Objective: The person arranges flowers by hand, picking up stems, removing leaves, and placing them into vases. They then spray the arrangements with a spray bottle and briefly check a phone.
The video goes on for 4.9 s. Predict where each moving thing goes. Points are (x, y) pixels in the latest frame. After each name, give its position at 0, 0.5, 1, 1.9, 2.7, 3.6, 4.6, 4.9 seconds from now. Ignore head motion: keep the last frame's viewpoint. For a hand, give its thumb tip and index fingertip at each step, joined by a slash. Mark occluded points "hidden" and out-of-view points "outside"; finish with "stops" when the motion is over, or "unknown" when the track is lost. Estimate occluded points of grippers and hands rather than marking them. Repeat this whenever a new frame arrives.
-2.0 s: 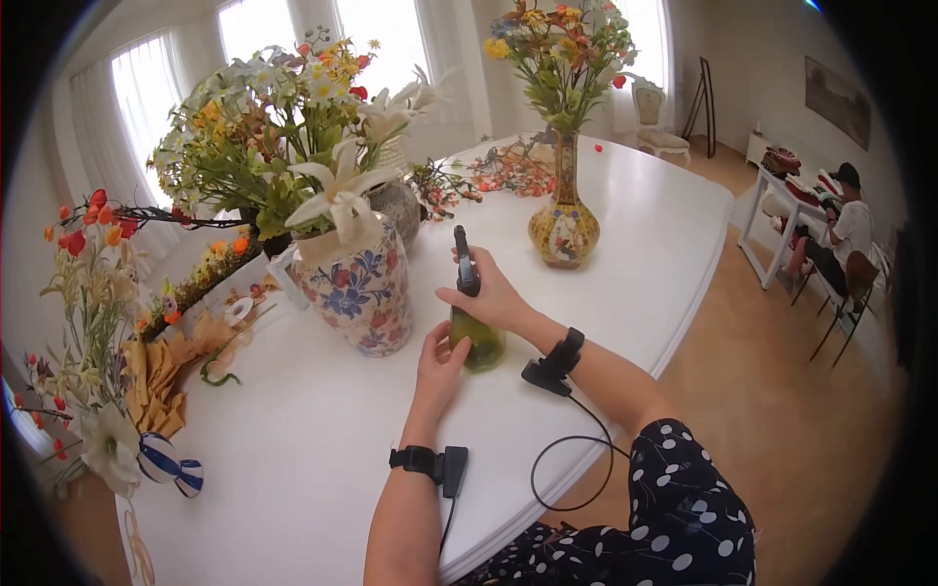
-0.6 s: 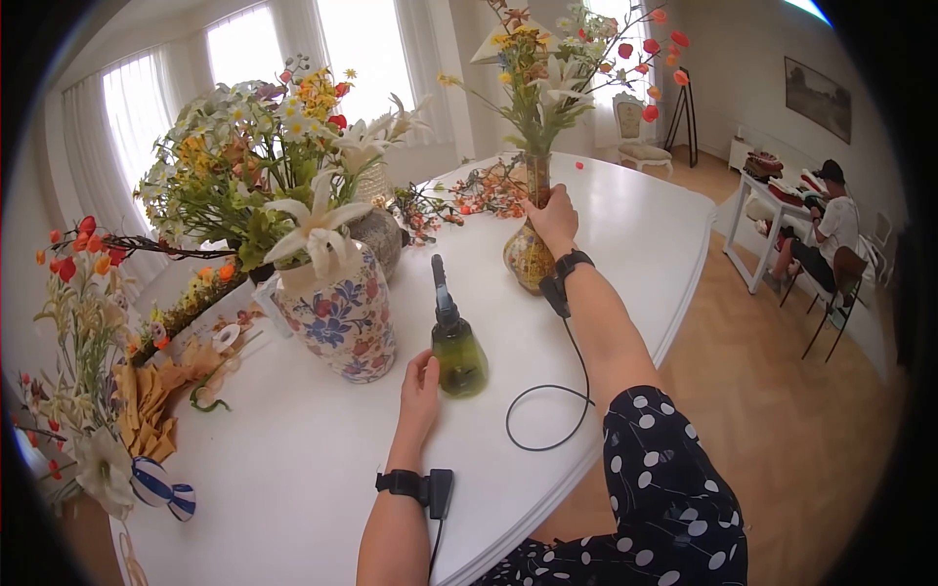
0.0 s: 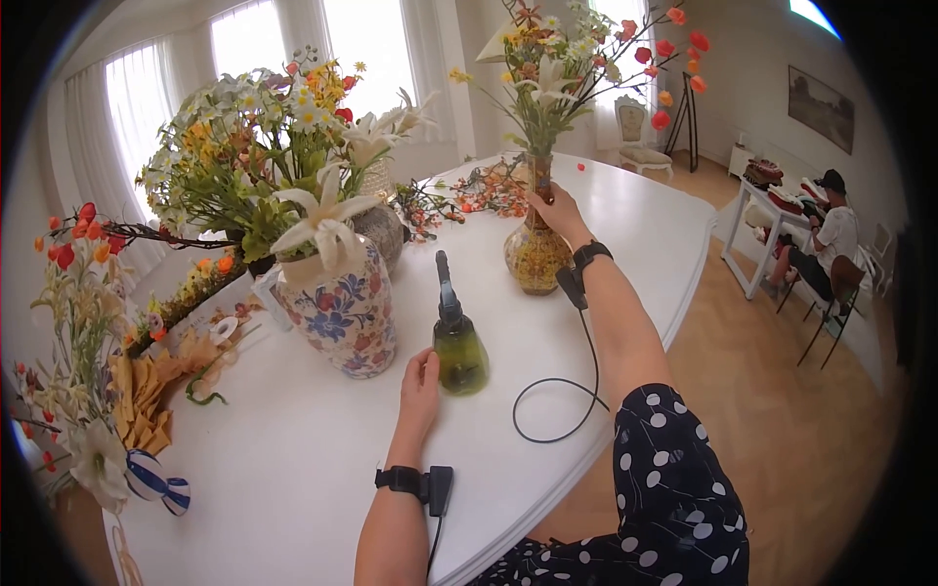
green spray bottle with black trigger: (459, 344) (459, 344) (459, 344) (457, 348) (506, 228) (591, 133) (584, 222) (547, 252)
yellow long-necked vase with flowers: (536, 248) (528, 247) (520, 246) (515, 255) stops
right hand: (527, 193)/(537, 189) (512, 194)/(533, 189) (508, 195)/(534, 192) (429, 329)/(449, 277) (505, 175)/(515, 143) (608, 38)/(604, 27) (600, 152)/(602, 143) (553, 185)/(558, 173)

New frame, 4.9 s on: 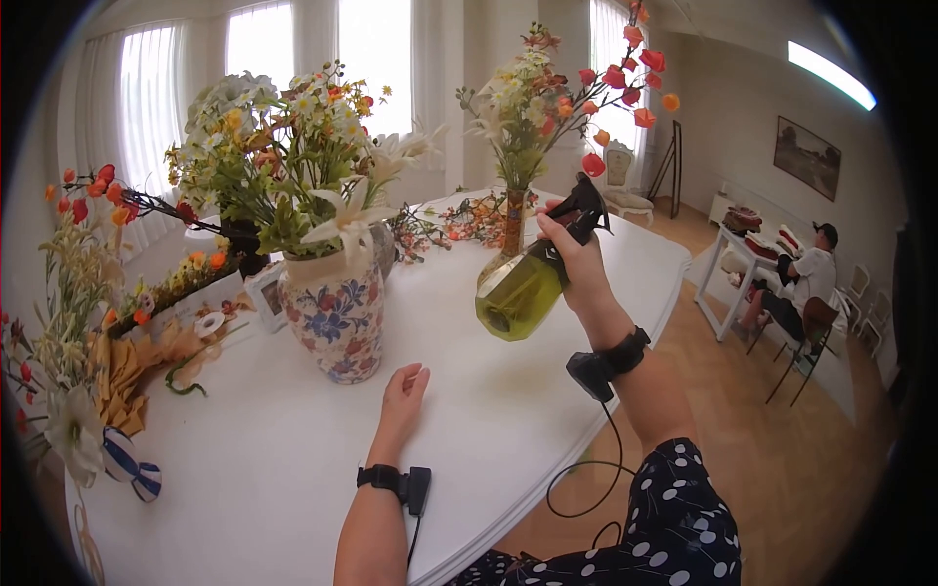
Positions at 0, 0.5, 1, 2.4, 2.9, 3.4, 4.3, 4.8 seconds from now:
green spray bottle with black trigger: (533, 275) (462, 327) (419, 343) (403, 361) (388, 337) (374, 316) (404, 305) (399, 306)
left hand: (425, 373)/(420, 368) (426, 372)/(419, 366) (419, 368)/(394, 356) (370, 360)/(373, 353) (355, 367)/(340, 350) (333, 383)/(302, 346) (385, 373)/(343, 351) (368, 369)/(337, 349)
right hand: (545, 217)/(550, 207) (445, 285)/(456, 265) (400, 309)/(414, 285) (379, 358)/(379, 319) (369, 318)/(380, 270) (383, 257)/(391, 207) (450, 212)/(424, 209) (444, 214)/(420, 201)

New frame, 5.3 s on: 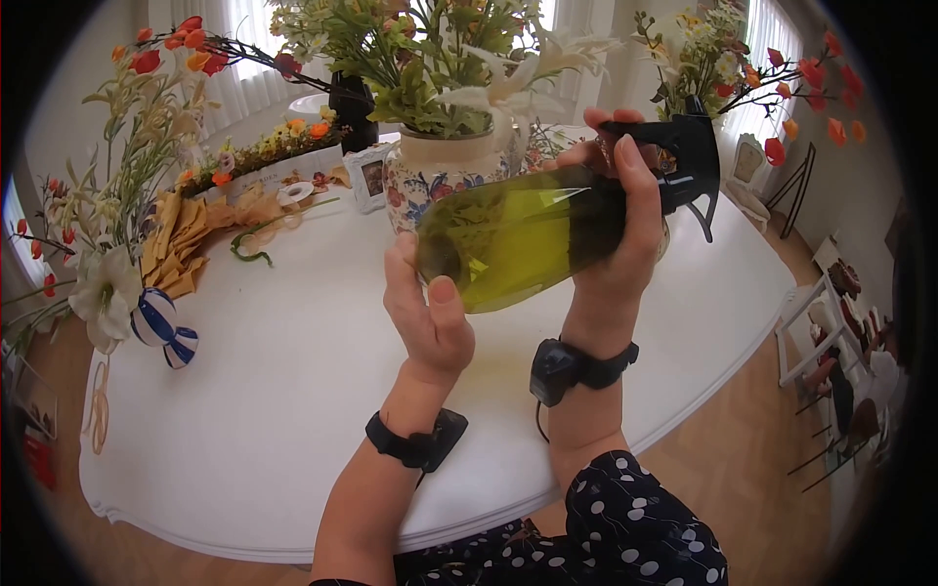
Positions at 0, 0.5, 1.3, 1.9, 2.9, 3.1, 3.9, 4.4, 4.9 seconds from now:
green spray bottle with black trigger: (542, 230) (514, 238) (515, 238) (517, 241) (512, 240) (510, 239) (504, 238) stops
left hand: (437, 278)/(442, 242) (354, 251)/(400, 220) (357, 247)/(405, 220) (368, 247)/(413, 222) unknown
right hand: (624, 145)/(611, 109) (568, 171)/(584, 93) (560, 171)/(585, 93) (529, 183)/(572, 131) (517, 182)/(559, 132) (514, 177)/(565, 109) unknown

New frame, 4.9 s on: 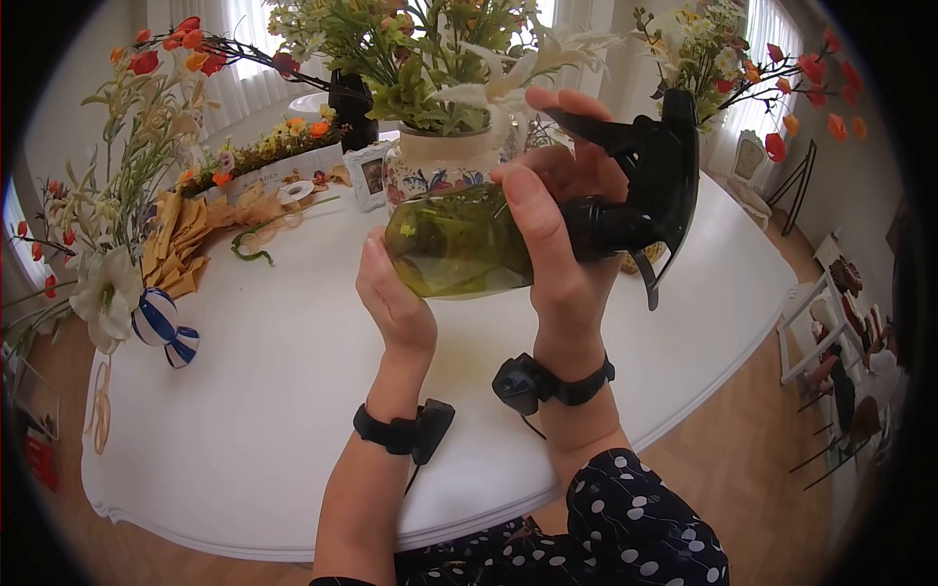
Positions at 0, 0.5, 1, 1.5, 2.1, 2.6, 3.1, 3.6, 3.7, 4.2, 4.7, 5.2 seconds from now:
green spray bottle with black trigger: (501, 236) (502, 236) (502, 239) (501, 236) (512, 235) (446, 275) (400, 288) (419, 267) (416, 269) stops
left hand: (366, 243)/(415, 224) (367, 242)/(419, 223) (371, 242)/(422, 223) (373, 243)/(421, 223) (380, 251)/(415, 250) (355, 292)/(372, 306) (348, 306)/(380, 320) (373, 309)/(410, 309) (372, 307)/(405, 318) stops
right hand: (502, 176)/(556, 102) (499, 178)/(551, 106) (508, 182)/(546, 116) (502, 181)/(541, 98) (526, 163)/(560, 89) (414, 226)/(446, 127) (341, 268)/(351, 193) (374, 216)/(395, 166) (372, 215)/(392, 172) (379, 206)/(399, 162) (377, 214)/(395, 178) (370, 220)/(386, 162)

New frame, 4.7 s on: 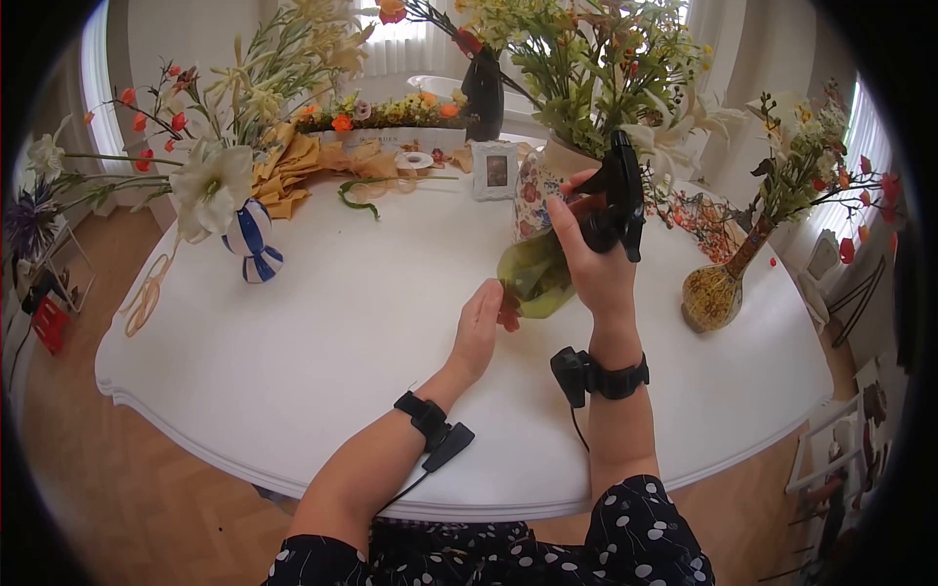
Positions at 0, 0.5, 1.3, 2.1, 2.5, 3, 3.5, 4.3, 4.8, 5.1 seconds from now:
green spray bottle with black trigger: (553, 259) (550, 260) (549, 261) (549, 261) (547, 261) (546, 262) (545, 262) (542, 263) (533, 275) (513, 284)
left hand: (493, 284)/(516, 295) (492, 284)/(515, 296) (491, 285)/(516, 297) (492, 285)/(517, 297) (491, 285)/(515, 296) (491, 284)/(515, 296) (489, 285)/(514, 296) (488, 283)/(514, 298) (474, 278)/(500, 304) (449, 277)/(478, 306)
right hand: (552, 202)/(573, 179) (548, 205)/(571, 164) (542, 207)/(567, 166) (543, 208)/(565, 172) (541, 209)/(566, 165) (540, 208)/(567, 164) (538, 208)/(565, 165) (532, 213)/(559, 168) (521, 230)/(541, 172) (496, 247)/(509, 186)

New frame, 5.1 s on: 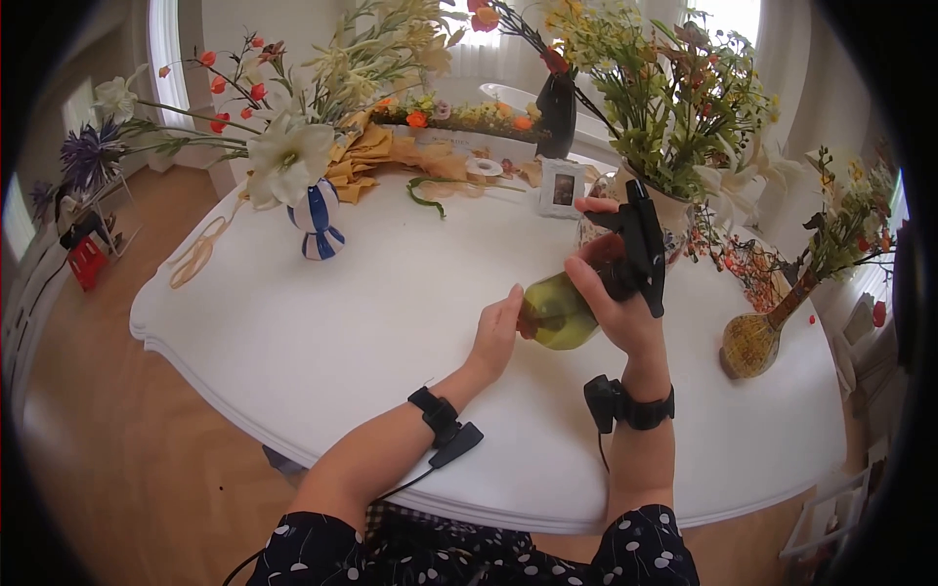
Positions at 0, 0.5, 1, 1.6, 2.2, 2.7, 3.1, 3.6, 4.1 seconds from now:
green spray bottle with black trigger: (575, 300) (541, 314) (499, 329) (495, 323) (504, 322) (511, 318) (511, 319) (447, 221) (407, 211)
left hand: (513, 285)/(535, 317) (359, 248)/(380, 255) (358, 247)/(369, 249) (394, 253)/(406, 258) (343, 226)/(335, 225) (269, 181)/(279, 167) (328, 189)/(290, 196) (438, 159)/(434, 139) (435, 177)/(392, 120)
right hand: (568, 263)/(588, 208) (523, 287)/(531, 237) (487, 292)/(494, 249) (489, 280)/(504, 238) (491, 278)/(507, 239) (493, 278)/(508, 243) (492, 277)/(507, 242) (428, 167)/(449, 138) (376, 170)/(391, 137)

